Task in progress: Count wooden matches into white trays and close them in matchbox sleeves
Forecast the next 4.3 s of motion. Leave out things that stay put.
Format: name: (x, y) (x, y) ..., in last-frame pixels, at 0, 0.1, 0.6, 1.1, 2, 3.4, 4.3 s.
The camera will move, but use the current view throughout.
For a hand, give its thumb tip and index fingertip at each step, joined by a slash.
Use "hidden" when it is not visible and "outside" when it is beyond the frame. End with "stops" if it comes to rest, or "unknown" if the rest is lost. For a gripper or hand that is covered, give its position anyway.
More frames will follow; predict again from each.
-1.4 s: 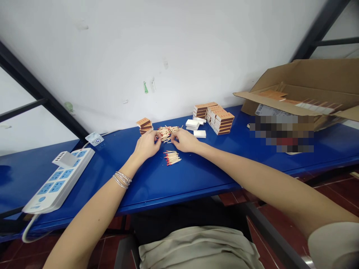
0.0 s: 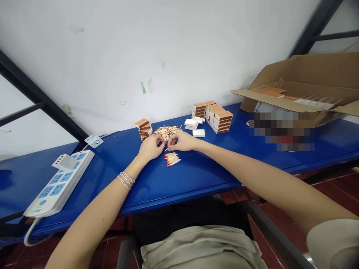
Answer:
right hand: (169, 149)/(169, 149) (171, 151)/(168, 152) (168, 138)/(166, 139) (170, 150)/(167, 149) (177, 139)/(172, 138) (167, 144)/(168, 144) (167, 139)/(165, 141)

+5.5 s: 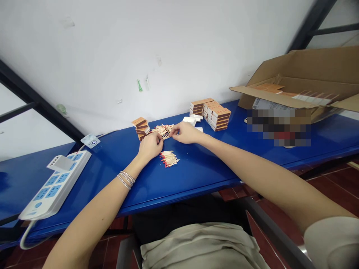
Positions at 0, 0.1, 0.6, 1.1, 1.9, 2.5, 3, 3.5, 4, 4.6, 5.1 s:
left hand: (161, 140)/(161, 141) (161, 140)/(161, 141) (166, 141)/(165, 142) (166, 145)/(165, 149) (160, 145)/(161, 144) (163, 138)/(162, 141) (167, 141)/(165, 141) (162, 140)/(162, 141) (163, 137)/(162, 139) (159, 141)/(160, 141) (165, 144)/(165, 144)
right hand: (174, 137)/(170, 137) (175, 136)/(171, 137) (168, 134)/(167, 135) (180, 138)/(177, 139) (168, 143)/(168, 142) (172, 140)/(170, 140) (171, 140)/(170, 141) (174, 143)/(171, 144) (169, 138)/(167, 138) (169, 145)/(166, 145) (172, 138)/(169, 138)

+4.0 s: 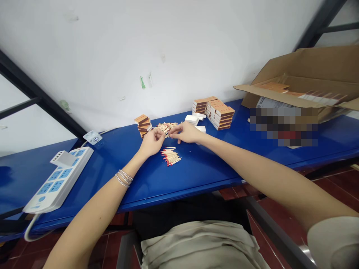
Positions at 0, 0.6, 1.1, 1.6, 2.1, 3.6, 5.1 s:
left hand: (165, 135)/(164, 137) (161, 138)/(162, 139) (167, 142)/(167, 142) (165, 142)/(166, 140) stops
right hand: (171, 136)/(169, 136) (171, 143)/(168, 143) (175, 137)/(171, 136) (176, 137)/(174, 138) (169, 138)/(167, 138) (171, 134)/(164, 133) (173, 144)/(171, 145)

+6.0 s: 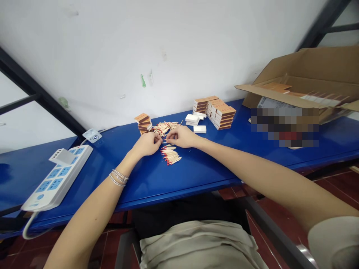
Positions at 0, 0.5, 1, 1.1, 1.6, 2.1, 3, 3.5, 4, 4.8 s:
left hand: (161, 141)/(162, 144) (158, 140)/(159, 138) (160, 136)/(160, 136) (160, 136)/(160, 136) (164, 142)/(164, 143) (167, 144)/(166, 146) (175, 162)/(168, 149) (171, 154)/(165, 149) (171, 151)/(166, 150) (167, 146)/(166, 147)
right hand: (167, 141)/(166, 141) (170, 134)/(168, 134) (173, 133)/(173, 135) (174, 134)/(173, 137) (178, 135)/(175, 136) (170, 144)/(169, 143) (180, 163)/(170, 146) (172, 154)/(170, 148) stops

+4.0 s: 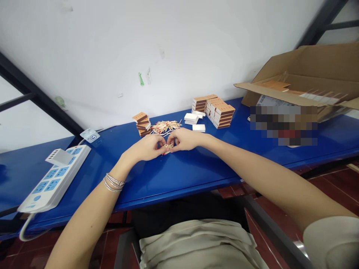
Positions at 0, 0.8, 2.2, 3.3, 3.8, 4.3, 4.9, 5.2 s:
left hand: (170, 150)/(165, 150) (166, 145)/(165, 147) (167, 145)/(167, 146) (165, 149)/(170, 141) (162, 149)/(170, 142) (164, 149)/(169, 144) (174, 156)/(169, 145) (171, 154)/(169, 146)
right hand: (171, 152)/(169, 149) (172, 152)/(168, 147) (172, 156)/(170, 149) (172, 155)/(169, 154) (176, 149)/(172, 151) (175, 148)/(171, 149) (171, 147)/(168, 148) (175, 139)/(171, 139)

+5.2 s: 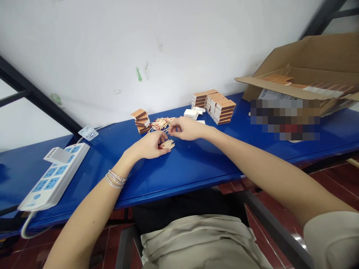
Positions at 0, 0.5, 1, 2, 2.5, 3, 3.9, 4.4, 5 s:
bunch of red-tipped wooden matches: (167, 145) (165, 145) (166, 144) (167, 145) (164, 143) (166, 140) (170, 139) stops
white matchbox tray: (201, 123) (201, 123) (201, 123) (190, 126) (177, 150) stops
left hand: (170, 151)/(168, 142) (166, 150)/(169, 143) (164, 150)/(168, 144) (165, 150)/(169, 145) (162, 148)/(165, 143) (169, 144)/(169, 141) (169, 140)/(170, 143) stops
right hand: (174, 136)/(170, 136) (174, 145)/(171, 145) (193, 119)/(191, 116) (193, 134)/(192, 126) (185, 156)/(174, 143) (169, 144)/(168, 138) (171, 140)/(172, 140) stops

